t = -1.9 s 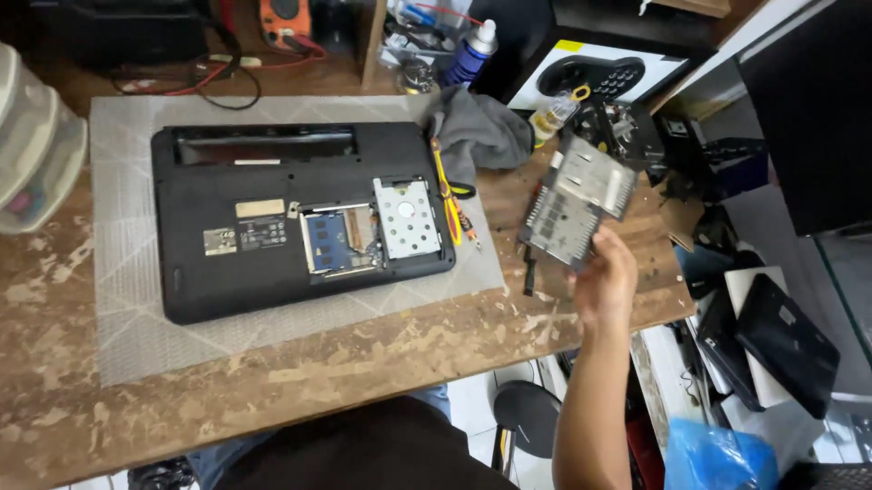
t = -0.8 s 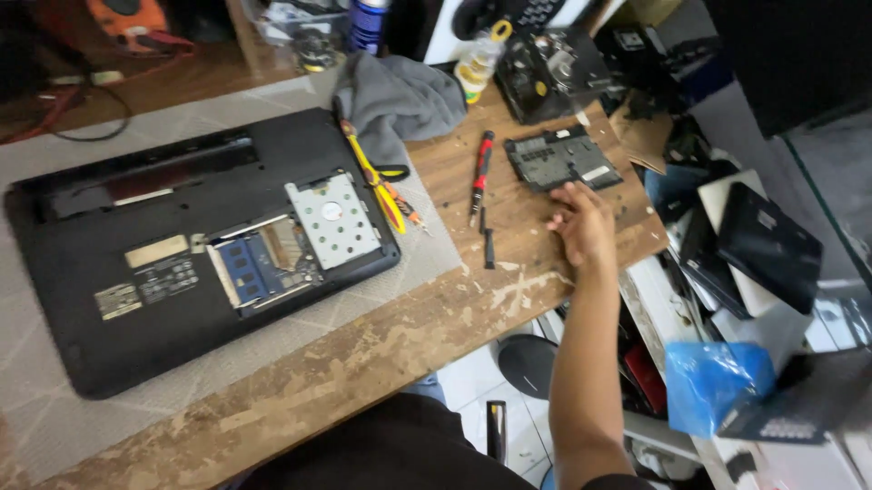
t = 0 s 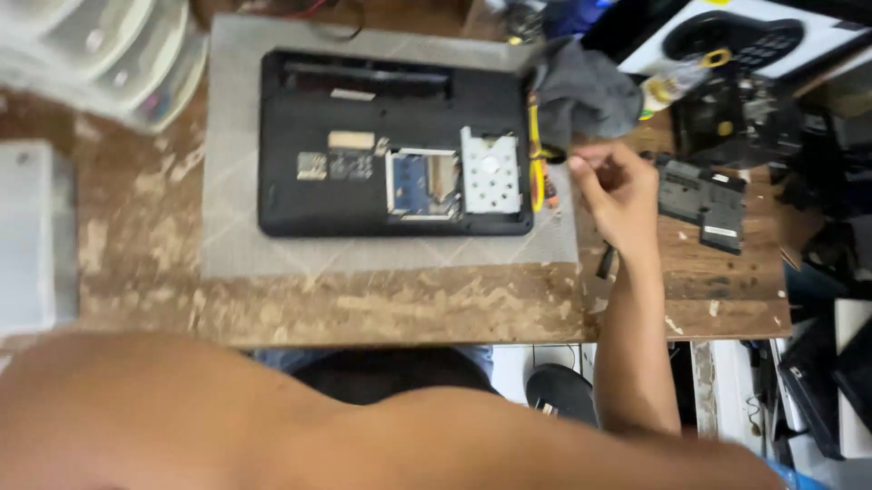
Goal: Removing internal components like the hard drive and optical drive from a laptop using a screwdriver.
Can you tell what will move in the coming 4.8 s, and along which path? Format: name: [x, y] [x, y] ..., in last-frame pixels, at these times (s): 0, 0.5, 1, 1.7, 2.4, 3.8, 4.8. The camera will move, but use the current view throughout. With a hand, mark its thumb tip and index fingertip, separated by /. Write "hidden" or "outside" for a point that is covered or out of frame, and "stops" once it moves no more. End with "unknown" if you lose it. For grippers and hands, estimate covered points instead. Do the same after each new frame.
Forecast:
orange and black screwdriver: [550, 195] [550, 195] [550, 195] [547, 225] [564, 150] [567, 129] [563, 131]
right hand: [574, 165]/[576, 166] [506, 163]/[507, 166] [546, 197]/[531, 180] [544, 210]/[530, 182] [571, 148]/[596, 115] [558, 151]/[588, 127] [555, 146]/[589, 133]

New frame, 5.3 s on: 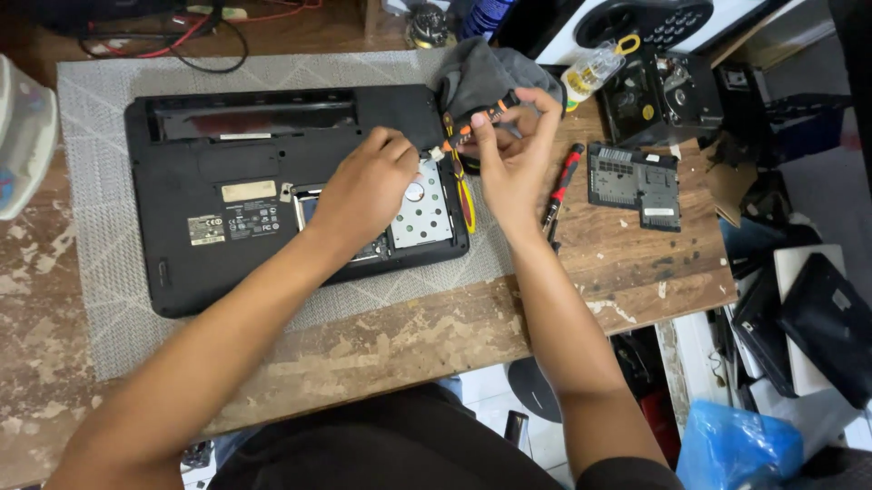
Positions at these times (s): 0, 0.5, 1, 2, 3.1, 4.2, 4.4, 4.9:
orange and black screwdriver: [478, 124] [499, 120] [496, 121] [503, 126] hidden hidden [441, 200] [441, 200]
perforated metal hard drive caddy: [421, 207] [421, 210] [420, 205] [420, 180] [402, 176] [366, 170] stops
left hand: [413, 173]/[405, 173] [420, 175]/[404, 178] [419, 151]/[400, 169] [403, 123]/[400, 127] [374, 113]/[375, 104] outside outside outside
right hand: [480, 116]/[518, 98] [502, 111]/[541, 94] [498, 113]/[536, 93] [512, 105]/[534, 84] [425, 166]/[419, 156] [366, 166]/[376, 131] [205, 274]/[183, 245] [29, 375]/outside

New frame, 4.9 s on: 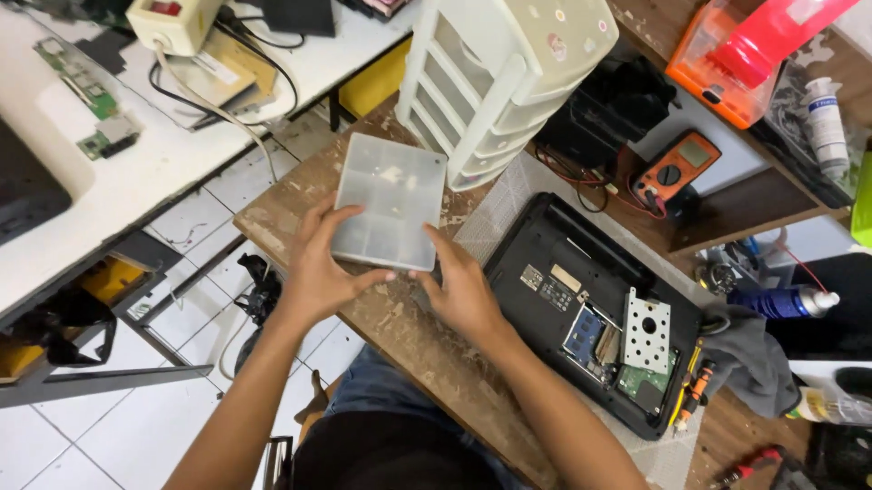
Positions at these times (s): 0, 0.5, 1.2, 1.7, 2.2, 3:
translucent plastic screw organizer box: [388, 203] [392, 203] [394, 217] [429, 240] [434, 241] [448, 221]
left hand: [394, 273]/[358, 207] [379, 245]/[331, 184] [350, 143]/[369, 144] [428, 120]/[418, 155] [433, 112]/[423, 148] [454, 99]/[449, 130]
right hand: [412, 270]/[425, 221] [442, 250]/[442, 209] [439, 247]/[444, 210] [459, 290]/[456, 274] [467, 288]/[463, 281] [480, 259]/[477, 259]

